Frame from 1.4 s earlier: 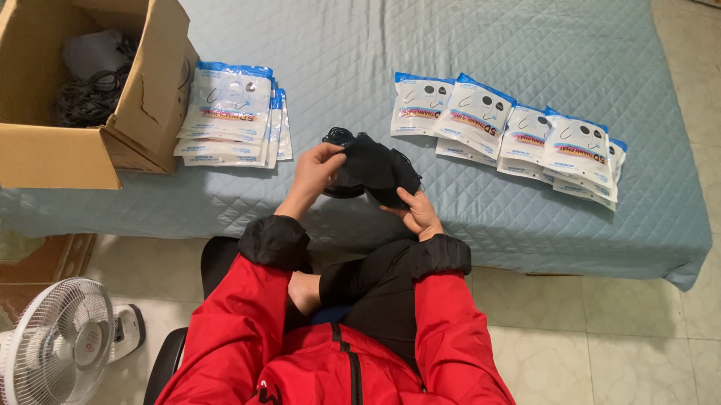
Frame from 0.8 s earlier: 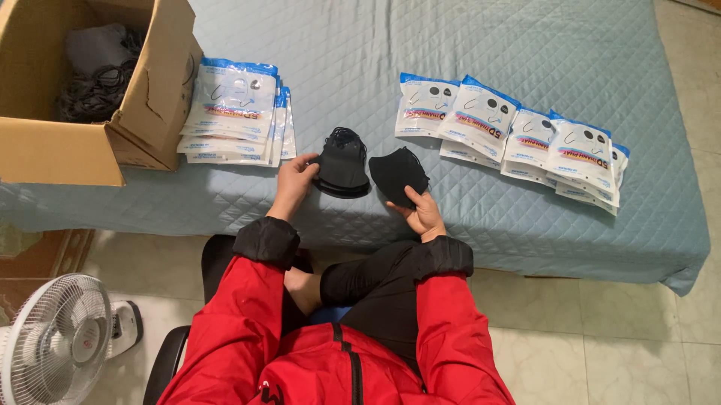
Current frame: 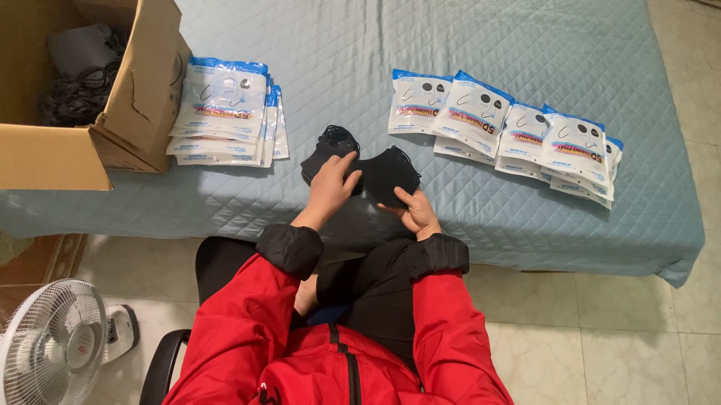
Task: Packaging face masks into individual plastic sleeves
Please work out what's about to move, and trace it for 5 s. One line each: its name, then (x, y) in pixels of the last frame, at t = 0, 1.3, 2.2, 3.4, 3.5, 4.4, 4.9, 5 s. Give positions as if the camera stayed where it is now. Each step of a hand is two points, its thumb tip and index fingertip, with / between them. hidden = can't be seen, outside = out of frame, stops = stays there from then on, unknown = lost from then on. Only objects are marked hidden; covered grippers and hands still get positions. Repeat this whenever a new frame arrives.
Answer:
left hand: (358, 170)/(355, 154) (313, 168)/(310, 154) (356, 168)/(353, 149) (309, 167)/(309, 157) (309, 166)/(309, 157) (363, 174)/(362, 155) (359, 175)/(359, 170) (354, 170)/(355, 165)

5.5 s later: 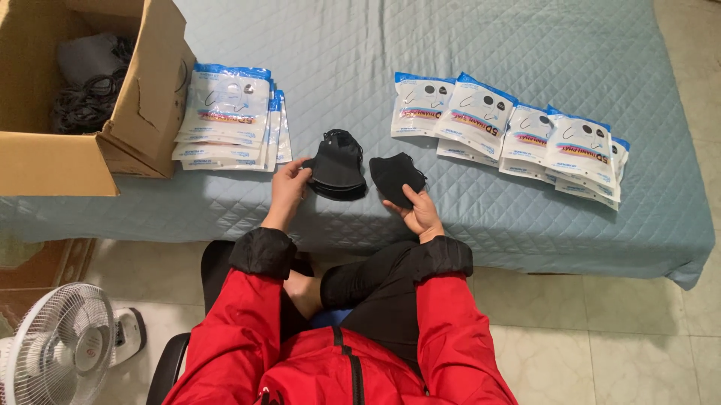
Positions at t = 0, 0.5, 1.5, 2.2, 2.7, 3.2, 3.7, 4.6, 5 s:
left hand: (309, 170)/(310, 161) (309, 173)/(310, 160) (368, 185)/(365, 161) (370, 188)/(368, 164) (371, 189)/(368, 165) (371, 190)/(365, 165) (376, 192)/(368, 173) (312, 164)/(313, 152) (308, 174)/(307, 161)

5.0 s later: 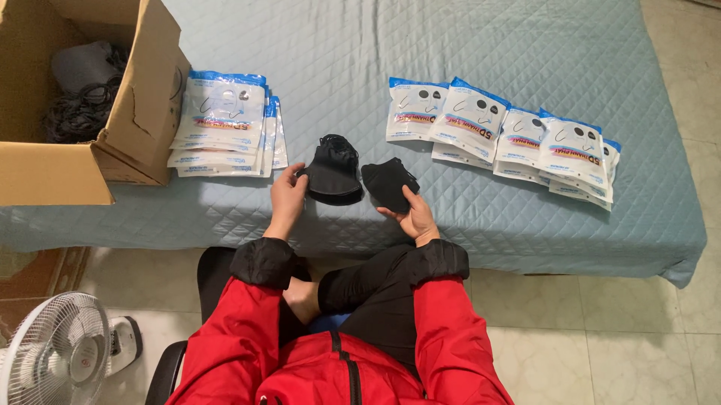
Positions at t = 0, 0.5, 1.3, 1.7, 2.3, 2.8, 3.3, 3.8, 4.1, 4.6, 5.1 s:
bunch of black face masks: (389, 185) (387, 184) (388, 185) (387, 187) (390, 185) (388, 186) (388, 188) (379, 182) (392, 181) (342, 169) hidden
stack of black face masks: (335, 173) (335, 173) (335, 173) (335, 173) (335, 173) (335, 173) (335, 173) (335, 173) (335, 173) (335, 173) (325, 189)
left hand: (304, 178)/(304, 165) (345, 180)/(343, 156) (368, 188)/(365, 169) (362, 185)/(365, 184) (303, 176)/(304, 163) (333, 172)/(332, 158) (371, 188)/(368, 173) (346, 167)/(346, 160) (305, 173)/(304, 162) (298, 158)/(305, 165) (334, 193)/(322, 184)
right hand: (402, 186)/(395, 179) (397, 188)/(393, 178) (393, 192)/(390, 181) (398, 189)/(390, 181) (398, 189)/(393, 180) (396, 191)/(392, 182) (393, 193)/(389, 183) (391, 193)/(390, 182) (404, 194)/(404, 186) (363, 172)/(373, 153) (342, 193)/(359, 180)

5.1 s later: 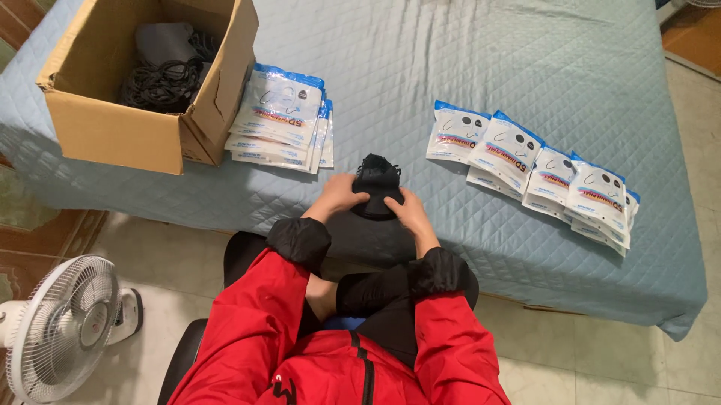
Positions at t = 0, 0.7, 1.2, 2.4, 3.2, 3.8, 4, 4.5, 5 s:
stack of black face masks: (376, 191) (370, 202) (323, 259) (282, 254) (350, 299) (366, 325) (368, 326) (346, 320) (340, 315)
white and blue plastic sleeve: (279, 107) (279, 107) (279, 107) (291, 111) (351, 248) (333, 275) (342, 277) (377, 255) (378, 260)
left hand: (370, 198)/(357, 187) (358, 191)/(356, 199) (352, 268)/(342, 221) (304, 257)/(310, 240) (350, 306)/(357, 275) (343, 327)/(362, 297) (345, 330)/(358, 302) (342, 293)/(340, 266) (338, 289)/(334, 271)
right hand: (378, 199)/(393, 189) (378, 203)/(388, 189) (341, 253)/(345, 206) (310, 137)/(310, 135) (360, 275)/(357, 277) (364, 286)/(365, 292) (367, 284)/(369, 293) (362, 292)/(362, 294) (357, 297)/(360, 299)

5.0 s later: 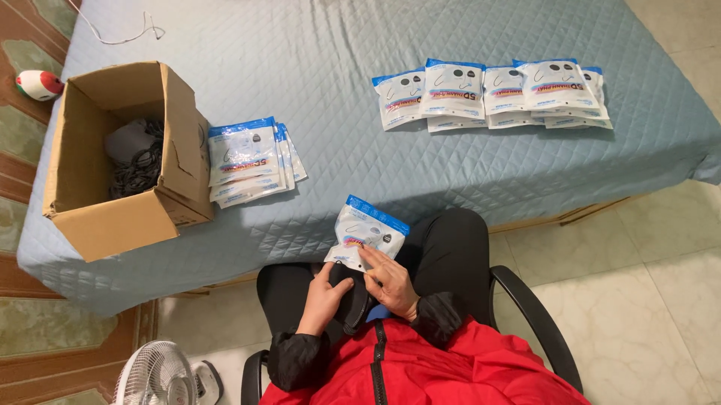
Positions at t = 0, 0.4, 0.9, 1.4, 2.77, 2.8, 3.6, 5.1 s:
white and blue plastic sleeve: (367, 235) (362, 234) (364, 238) (361, 243) (360, 240) (362, 238) (504, 85) (504, 85)
left hand: (353, 279)/(345, 265) (352, 268)/(329, 251) (342, 267)/(347, 257) (355, 274)/(349, 272) (356, 268)/(353, 257) (357, 269)/(355, 256) (350, 260)/(354, 256) (132, 148)/(120, 165)
right hand: (361, 274)/(366, 276) (354, 280)/(359, 281) (360, 281)/(360, 282) (363, 276)/(365, 279) (375, 259)/(367, 257) (376, 257)/(369, 255) (469, 131)/(465, 136) (330, 180)/(338, 156)

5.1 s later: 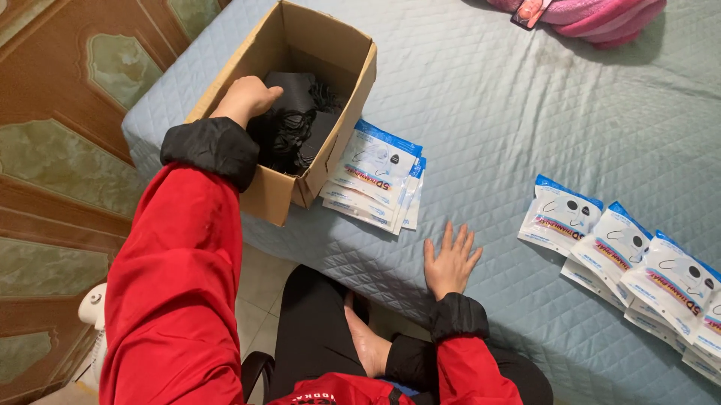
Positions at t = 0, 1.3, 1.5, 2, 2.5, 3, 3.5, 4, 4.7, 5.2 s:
thick bundle of black face masks: (282, 126) (277, 132) (272, 112) (354, 212) (428, 282) (417, 313) (434, 321) (468, 303) (482, 290) (494, 289)
left hand: (281, 89)/(258, 94) (267, 161)/(262, 141) (256, 135)/(261, 115) (352, 222)/(347, 185) (422, 296)/(398, 253) (420, 342)/(417, 319) (420, 349)/(437, 329) (452, 354)/(467, 335) (467, 293)/(469, 271) (470, 258)/(471, 252)
right hand: (429, 242)/(450, 224) (427, 240)/(449, 223) (428, 240)/(451, 221) (446, 248)/(436, 231) (427, 312)/(426, 301) (445, 313)/(413, 309) (467, 321)/(414, 320) (505, 305)/(460, 301) (503, 296)/(476, 285) (511, 292)/(494, 283)

